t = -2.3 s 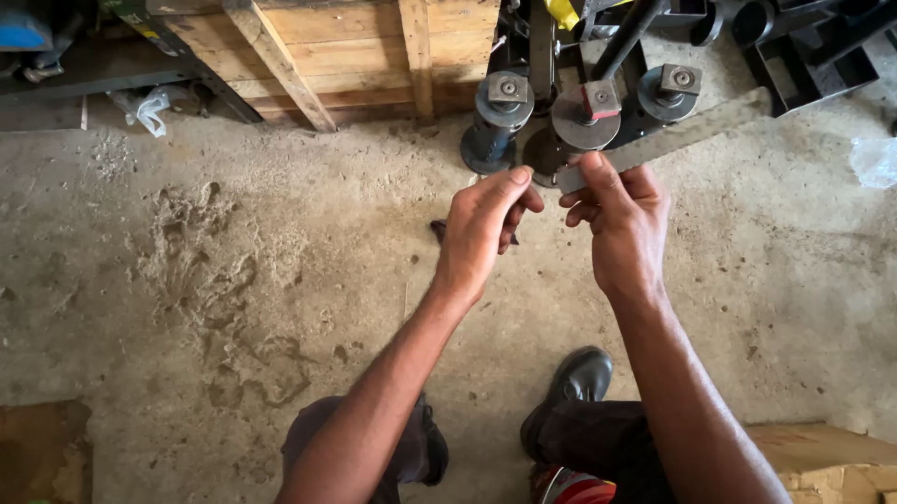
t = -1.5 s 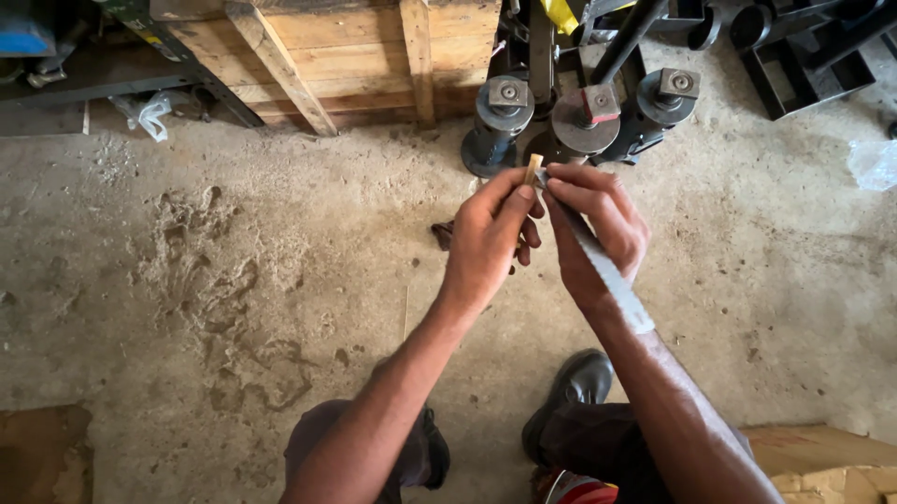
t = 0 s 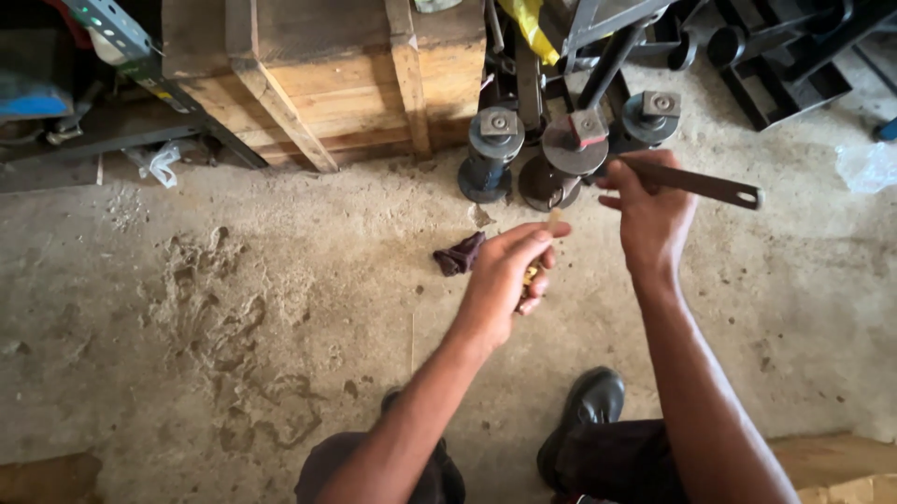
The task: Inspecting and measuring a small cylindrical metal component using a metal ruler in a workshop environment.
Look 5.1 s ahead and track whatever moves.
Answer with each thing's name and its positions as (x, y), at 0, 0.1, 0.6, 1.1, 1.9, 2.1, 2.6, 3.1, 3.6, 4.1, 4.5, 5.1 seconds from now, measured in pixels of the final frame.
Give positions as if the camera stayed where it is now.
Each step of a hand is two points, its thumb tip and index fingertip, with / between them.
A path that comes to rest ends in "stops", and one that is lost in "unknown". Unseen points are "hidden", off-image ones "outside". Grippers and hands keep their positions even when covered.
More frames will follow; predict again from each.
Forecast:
small cylindrical brass component: (540, 255) (529, 256) (509, 239) (508, 228) (507, 220) (508, 213) (507, 199) (539, 191) (534, 190) (533, 191) (540, 192) (544, 191)
flat steel ruler with hanging hole: (680, 179) (675, 187) (646, 200) (638, 220) (620, 236) (613, 232) (630, 221) (614, 238) (613, 245) (619, 246) (624, 248) (632, 242)
left hand: (545, 239)/(567, 233) (534, 233)/(557, 225) (502, 233)/(526, 204) (493, 229)/(514, 199) (494, 230)/(511, 198) (494, 223)/(502, 189) (491, 221)/(495, 189) (506, 216)/(519, 193) (515, 216)/(522, 192) (507, 212)/(523, 196) (516, 215)/(531, 200) (521, 218)/(528, 196)
right hand: (615, 166)/(622, 162) (604, 173)/(613, 162) (563, 206)/(573, 193) (562, 208)/(571, 194) (543, 221)/(551, 208) (547, 219)/(555, 208) (564, 208)/(574, 201) (555, 215)/(560, 203) (557, 215)/(564, 205) (558, 217)/(565, 206) (562, 216)/(570, 207) (571, 213)/(581, 205)

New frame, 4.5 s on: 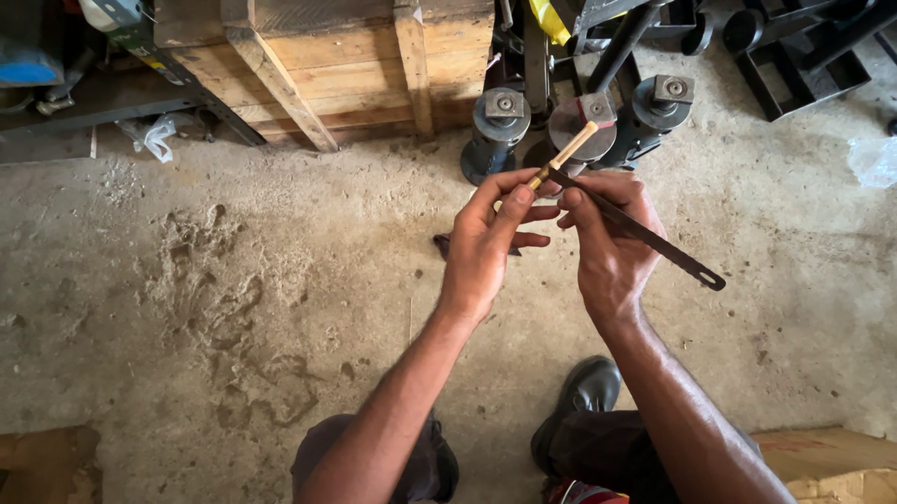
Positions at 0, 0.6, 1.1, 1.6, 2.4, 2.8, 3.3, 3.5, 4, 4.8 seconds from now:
small cylindrical brass component: (549, 168) (553, 167) (548, 166) (556, 167) (537, 161) (539, 158) (539, 159) (540, 159) (532, 160) (540, 170)
flat steel ruler with hanging hole: (636, 230) (645, 223) (634, 229) (638, 229) (621, 231) (619, 233) (616, 234) (614, 234) (609, 234) (632, 230)
left hand: (523, 192)/(539, 176) (528, 196)/(535, 172) (531, 197)/(534, 172) (536, 200)/(537, 169) (525, 191)/(515, 156) (522, 193)/(524, 166) (509, 186)/(526, 173) (514, 192)/(526, 174) (511, 192)/(531, 177) (506, 188)/(541, 180)
right hand: (572, 194)/(581, 185) (581, 191)/(592, 182) (571, 196)/(580, 184) (574, 196)/(582, 185) (559, 199)/(567, 188) (559, 197)/(566, 188) (555, 198)/(562, 188) (556, 198)/(565, 189) (549, 198)/(559, 188) (568, 200)/(579, 188)

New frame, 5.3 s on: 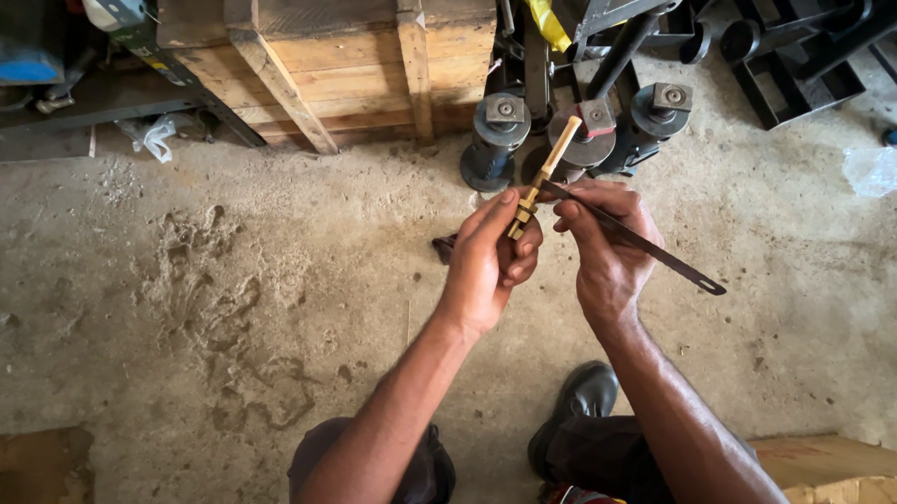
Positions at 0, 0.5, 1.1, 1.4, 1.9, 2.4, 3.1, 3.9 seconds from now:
flat steel ruler with hanging hole: (634, 238) (629, 234) (641, 221) (622, 231) (613, 237) stops
left hand: (507, 193)/(546, 196) (522, 198)/(546, 198) (521, 197)/(531, 186) (520, 197)/(530, 185) (525, 200)/(532, 187) (529, 200)/(527, 185) (534, 204)/(524, 186) (527, 201)/(518, 183)
right hand: (567, 207)/(579, 199) (556, 205)/(565, 194) (583, 196)/(585, 192) (565, 204)/(570, 190) (559, 207)/(564, 192) stops

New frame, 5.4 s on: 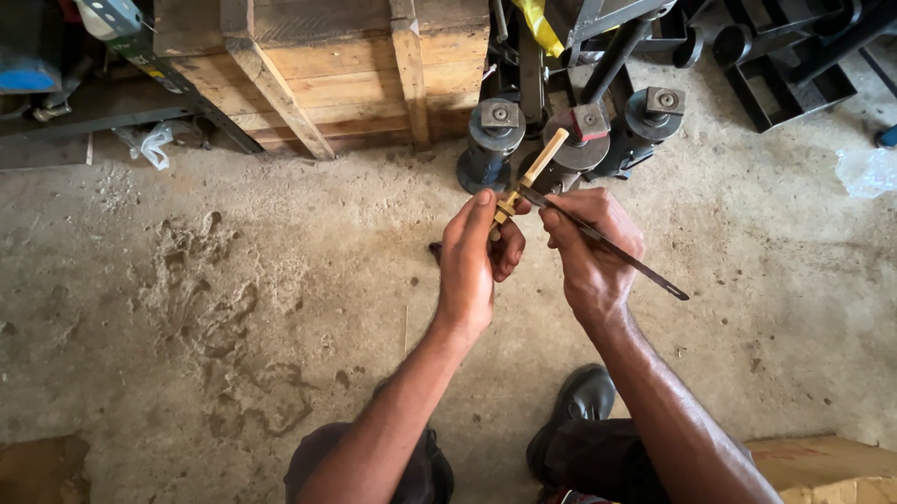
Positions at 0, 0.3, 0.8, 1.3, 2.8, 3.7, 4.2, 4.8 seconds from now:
small cylindrical brass component: (524, 183) (522, 176) (521, 177) (504, 172) (497, 180) (506, 176) stops
flat steel ruler with hanging hole: (604, 242) (606, 233) (596, 212) (561, 227) (519, 194) (531, 190) (521, 190) (521, 190)
left hand: (481, 194)/(525, 211) (477, 191)/(521, 206) (478, 191)/(518, 210) (465, 185)/(500, 207) (467, 180)/(513, 173) (476, 188)/(511, 182) stops
right hand: (548, 214)/(554, 202) (553, 206)/(560, 196) (568, 200)/(569, 180) (542, 225)/(559, 159) (528, 218)/(520, 204) (538, 210)/(527, 197) stops

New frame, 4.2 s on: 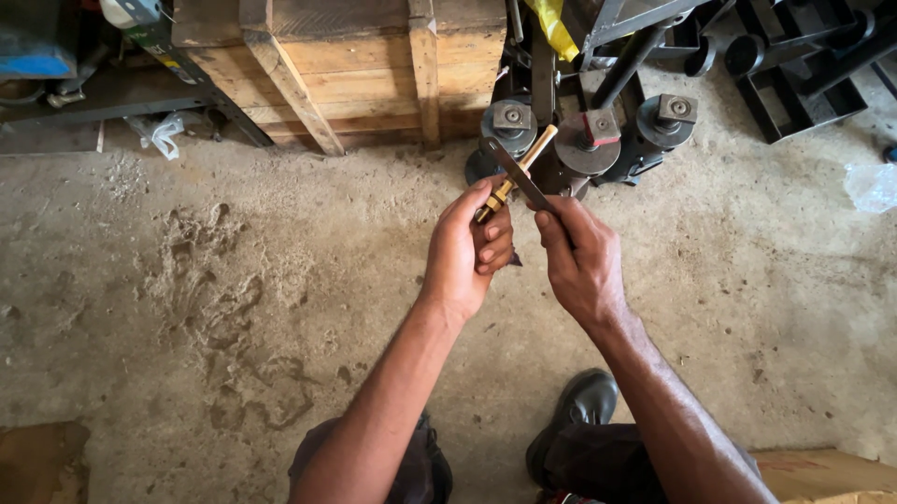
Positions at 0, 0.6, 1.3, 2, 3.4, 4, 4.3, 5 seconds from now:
small cylindrical brass component: (514, 175) (518, 175) (528, 191) (527, 167) (518, 184) (529, 171) (528, 167) (521, 175)
flat steel ruler with hanging hole: (530, 190) (530, 191) (533, 192) (555, 174) (530, 187) (548, 172) (541, 179) (532, 184)
left hand: (482, 183)/(512, 180) (485, 185)/(515, 181) (526, 206)/(525, 202) (499, 182)/(521, 182) (524, 211)/(518, 198) (508, 191)/(523, 180) (495, 184)/(519, 180) (513, 197)/(519, 190)
right hand: (541, 214)/(535, 202) (543, 213)/(537, 201) (546, 212)/(543, 203) (563, 206)/(564, 176) (549, 208)/(539, 177) (562, 208)/(555, 170) (558, 210)/(552, 173) (552, 210)/(542, 173)

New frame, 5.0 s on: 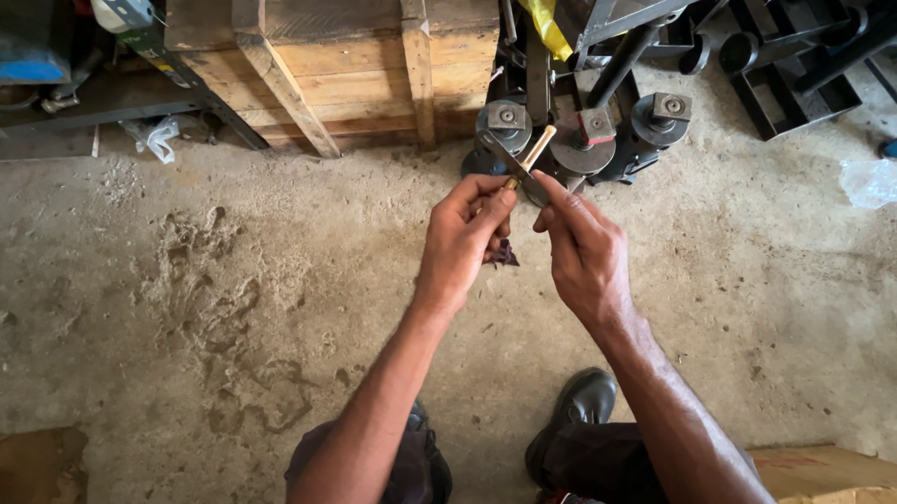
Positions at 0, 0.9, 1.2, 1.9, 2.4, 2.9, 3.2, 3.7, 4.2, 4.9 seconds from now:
small cylindrical brass component: (519, 175) (531, 173) (527, 170) (527, 170) (526, 170) (522, 176) (526, 189) (532, 192) (533, 172) (526, 176)
flat steel ruler with hanging hole: (530, 183) (547, 169) (536, 180) (533, 182) (532, 183) (529, 183) (529, 186) (575, 164) (553, 173) (540, 187)
left hand: (511, 197)/(516, 190) (509, 193)/(528, 192) (495, 185)/(520, 189) (492, 185)/(522, 190) (491, 184)/(521, 189) (513, 199)/(517, 193) (529, 211)/(522, 202) (534, 208)/(532, 194) (500, 189)/(532, 192) (489, 191)/(524, 196)
right hand: (550, 210)/(540, 173) (562, 207)/(558, 163) (553, 211)/(548, 173) (549, 213)/(545, 175) (552, 212)/(544, 175) (549, 211)/(540, 172) (550, 214)/(535, 175) (582, 197)/(578, 169) (567, 206)/(561, 196) (557, 211)/(547, 199)

